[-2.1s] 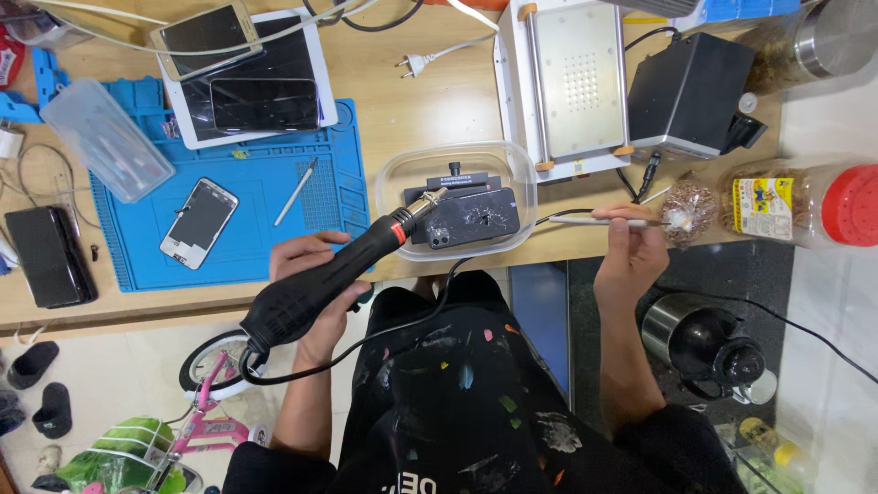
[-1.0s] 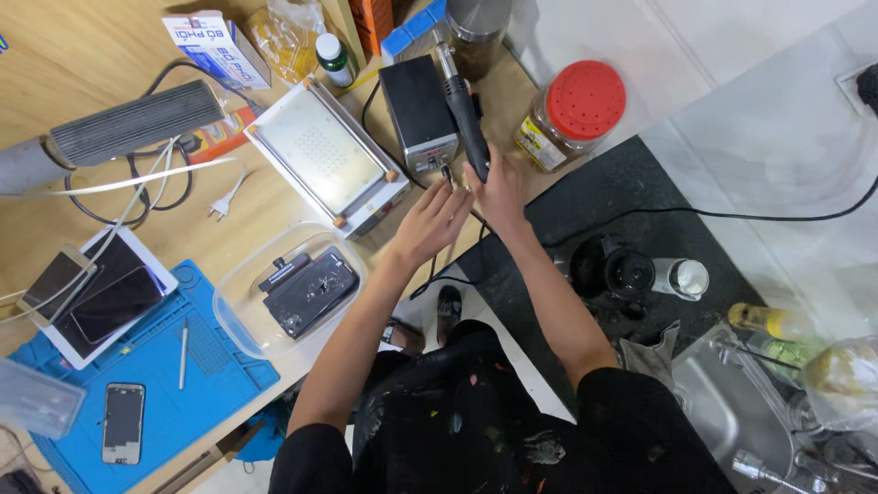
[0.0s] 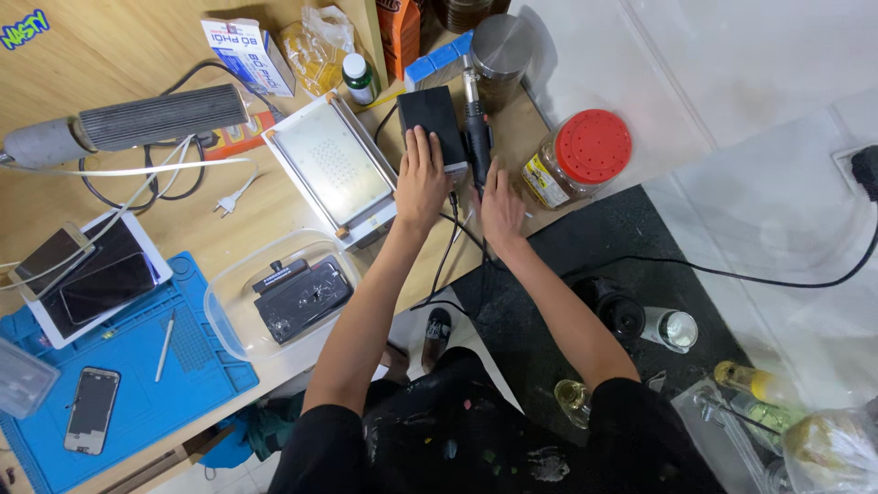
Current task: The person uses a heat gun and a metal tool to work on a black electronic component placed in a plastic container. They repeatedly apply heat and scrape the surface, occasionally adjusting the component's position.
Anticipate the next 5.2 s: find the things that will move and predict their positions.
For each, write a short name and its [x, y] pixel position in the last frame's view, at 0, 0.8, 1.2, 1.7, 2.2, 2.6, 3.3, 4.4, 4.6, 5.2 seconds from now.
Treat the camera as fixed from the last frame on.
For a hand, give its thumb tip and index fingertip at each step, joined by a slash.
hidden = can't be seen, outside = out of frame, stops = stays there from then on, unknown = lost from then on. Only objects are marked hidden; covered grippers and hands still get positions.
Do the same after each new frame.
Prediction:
black heat gun: [477, 130] [478, 135] [483, 131] [446, 145] stops
metal craft knife: hidden hidden hidden hidden hidden hidden [371, 256] [311, 262] [312, 260] [317, 269]
cracked black phone in clamp fixture: [305, 299] [305, 299] [305, 299] [310, 305] [307, 301] [307, 302] [311, 302] [312, 312] stops
left hand: [448, 177]/[430, 133] [444, 181]/[426, 143] [402, 248]/[388, 215] [301, 346]/[270, 313] [298, 338]/[263, 306] [294, 337]/[263, 304] [298, 339]/[269, 305] [297, 348]/[267, 310] stops
right hand: [478, 187]/[498, 154] [481, 188]/[502, 165] [488, 184]/[508, 164] [359, 304]/[326, 276] [356, 307]/[308, 253] [358, 299]/[316, 256] [357, 304]/[309, 259] [299, 277]/[317, 267] stops

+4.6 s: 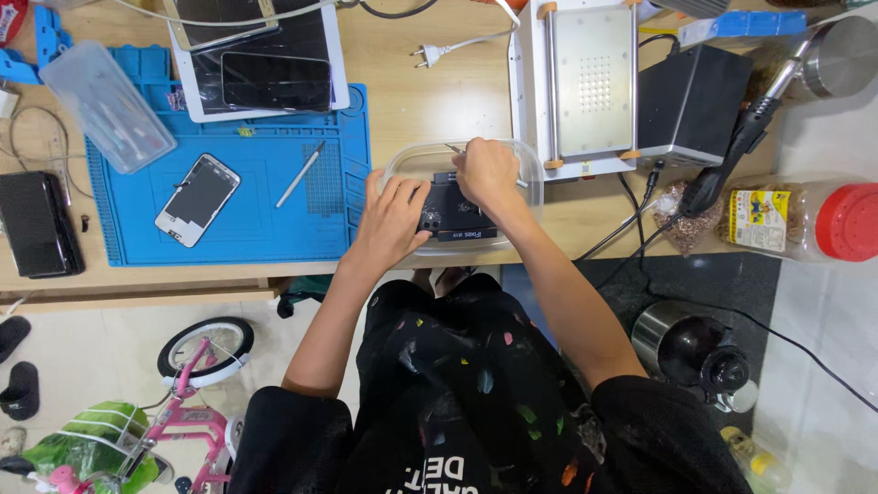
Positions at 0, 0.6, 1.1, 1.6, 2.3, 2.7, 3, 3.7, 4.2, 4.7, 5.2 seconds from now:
metal craft knife: [473, 156] [473, 168] [470, 171] [475, 175] [484, 182] [482, 177] [480, 177] [468, 182] [462, 175] [470, 179] [540, 174]
clear plastic container: [460, 196] [458, 200] [462, 194] [465, 199] [468, 203] [465, 201] [465, 202] [471, 205] [479, 202] [469, 203] [461, 204]
left hand: [426, 238]/[425, 186] [425, 240]/[422, 189] [445, 254]/[438, 170] [449, 252]/[449, 177] [448, 252]/[454, 178] [444, 252]/[451, 177] [445, 252]/[449, 178] [447, 253]/[457, 187] [447, 256]/[455, 180] stops
right hand: [456, 161]/[471, 165] [456, 165]/[469, 171] [450, 166]/[462, 172] [459, 164]/[469, 170] [456, 167]/[475, 180] [462, 165]/[470, 169] [462, 168]/[462, 169] [455, 179]/[463, 180] [452, 179]/[456, 177] [460, 176]/[461, 174] [532, 163]/[529, 148]

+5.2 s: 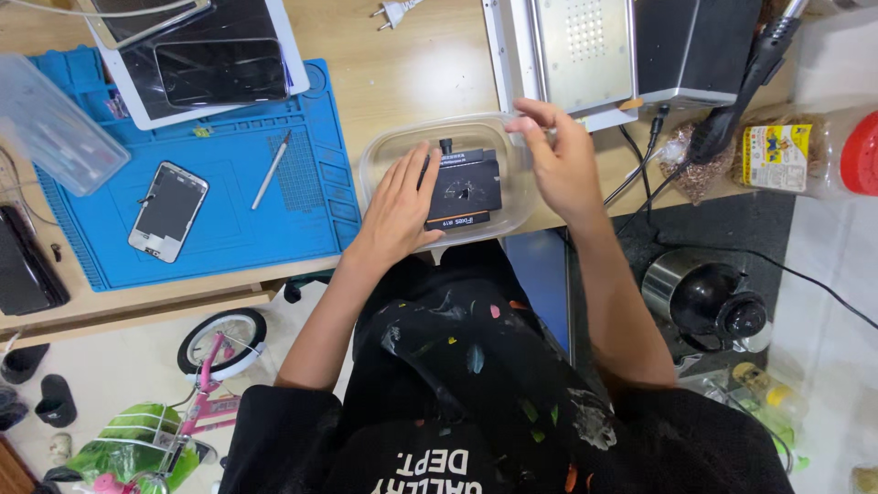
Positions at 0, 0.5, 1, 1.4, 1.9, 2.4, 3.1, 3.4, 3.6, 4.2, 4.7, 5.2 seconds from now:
metal craft knife: [535, 130] [516, 204] [498, 193] [494, 192] [495, 195] [498, 194] [497, 195] [498, 196] [495, 196] [489, 197] [507, 212] [543, 227]
left hand: [439, 236]/[436, 150] [443, 217]/[441, 183] [444, 217]/[443, 191] [446, 214]/[446, 190] [461, 206]/[459, 184] [465, 198]/[460, 184] [443, 192]/[447, 169] [450, 201]/[447, 185] [453, 209]/[453, 191] [457, 205]/[448, 182] [459, 200]/[458, 182] [550, 231]/[557, 213]
right hand: [524, 119]/[519, 100] [512, 212]/[519, 198] [504, 202]/[493, 189] [494, 201]/[489, 191] [493, 202]/[494, 193] [498, 205]/[498, 192] [502, 201]/[503, 189] [503, 204]/[500, 189] [500, 206]/[494, 191] [490, 198]/[486, 191] [514, 225]/[510, 205] [699, 132]/[739, 131]

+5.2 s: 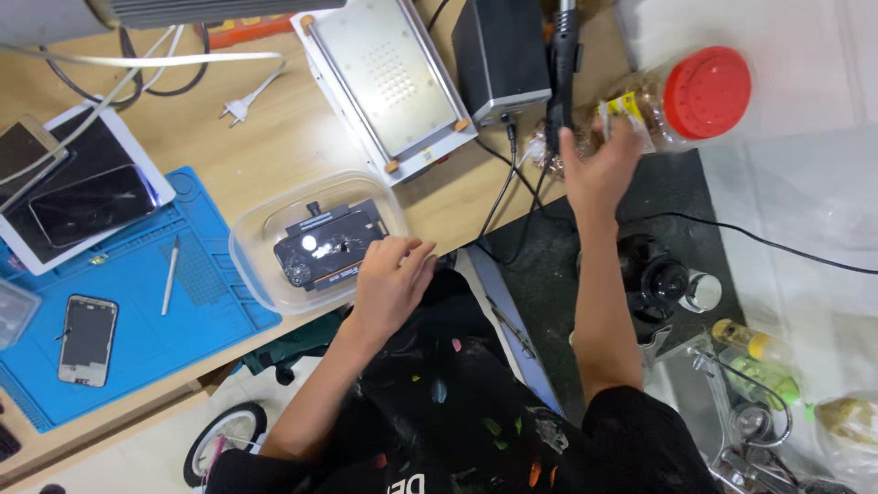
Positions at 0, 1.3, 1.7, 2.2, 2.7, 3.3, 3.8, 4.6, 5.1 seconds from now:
black heat gun: [564, 69] [543, 201] [286, 348] [276, 432] [220, 382] [184, 416] [199, 398] [212, 387] [209, 387]
metal craft knife: [423, 261] hidden [390, 385] [328, 471] [256, 375] [408, 277] [425, 243] [405, 245] [395, 225]
left hand: [433, 262]/[431, 245] [555, 366]/[499, 261] [332, 432]/[293, 383] outside/[229, 410] [229, 396]/[184, 346] [230, 431]/[173, 391] [226, 416]/[181, 397] [235, 425]/[195, 402] [234, 429]/[196, 402]
right hand: [563, 132]/[596, 122] [520, 308]/[533, 270] [385, 424]/[369, 385] [333, 399]/[264, 450] [270, 393]/[216, 367] [421, 302]/[378, 256] [433, 244]/[427, 234] [408, 243]/[405, 224] [403, 219]/[405, 174]

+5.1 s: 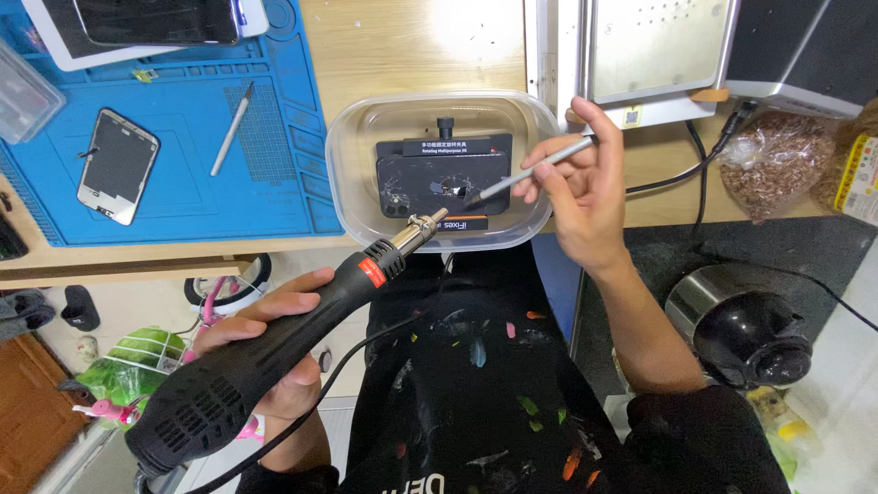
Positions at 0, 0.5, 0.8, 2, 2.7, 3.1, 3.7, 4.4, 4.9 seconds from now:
black heat gun: [295, 332] [299, 326] [298, 332] [291, 321] [290, 318] [295, 317] [310, 308] stops
metal craft knife: [532, 169] [511, 158] [502, 152] [502, 185] [516, 187] [512, 197] [513, 200] stops
left hand: [301, 376]/[253, 322] [312, 362]/[262, 317] [306, 375]/[259, 319] [301, 360]/[257, 303] [304, 355]/[260, 300] [309, 355]/[268, 298] [333, 338]/[292, 290] stops
right hand: [546, 165]/[579, 106] [518, 157]/[528, 96] [509, 148]/[515, 84] [511, 185]/[519, 175] [544, 196]/[529, 180] [539, 200]/[526, 186] [539, 202]/[523, 192] [531, 197]/[527, 193] [530, 198]/[525, 193]

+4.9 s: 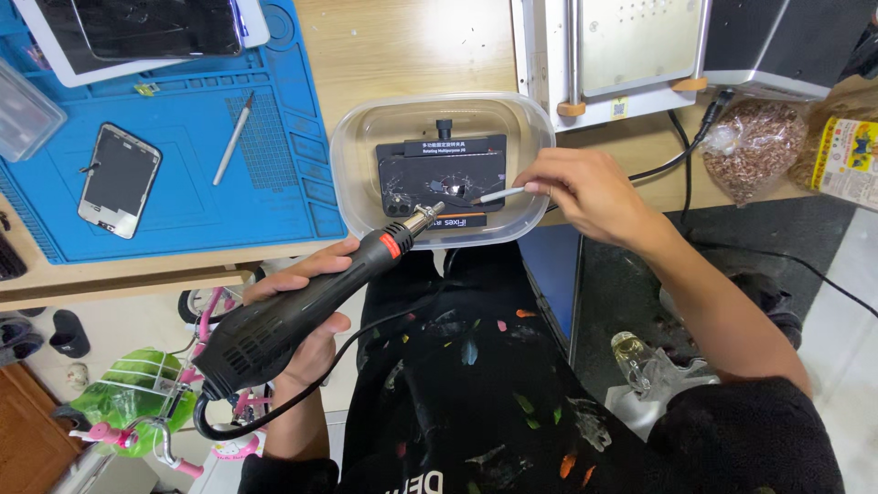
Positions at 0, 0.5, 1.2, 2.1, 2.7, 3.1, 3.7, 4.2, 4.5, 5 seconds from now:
black heat gun: [322, 295] [319, 297] [315, 297] [265, 309] [282, 291] [298, 300] [318, 297] [332, 297] [347, 295] [353, 282]
metal craft knife: [513, 192] [514, 196] [511, 192] [498, 174] [538, 106] [523, 206] [543, 170] [506, 153] [502, 151] [489, 158]
small dark glass shard: hidden hidden hidden [462, 162] [378, 71] stops
left hand: [348, 324]/[303, 279] [341, 329]/[296, 280] [339, 329]/[290, 284] [290, 339]/[230, 301] [301, 327]/[248, 280] [319, 334]/[273, 281] [334, 331]/[297, 278] [356, 332]/[324, 278] [372, 330]/[339, 279] [373, 319]/[346, 265]
right hand: [528, 185]/[523, 180] [533, 190]/[528, 186] [532, 194]/[524, 187] [494, 178]/[491, 165] [534, 125]/[529, 99] [546, 214]/[539, 197] [563, 159]/[572, 116] [512, 138]/[512, 98] [499, 141]/[499, 110] [491, 148]/[492, 106]

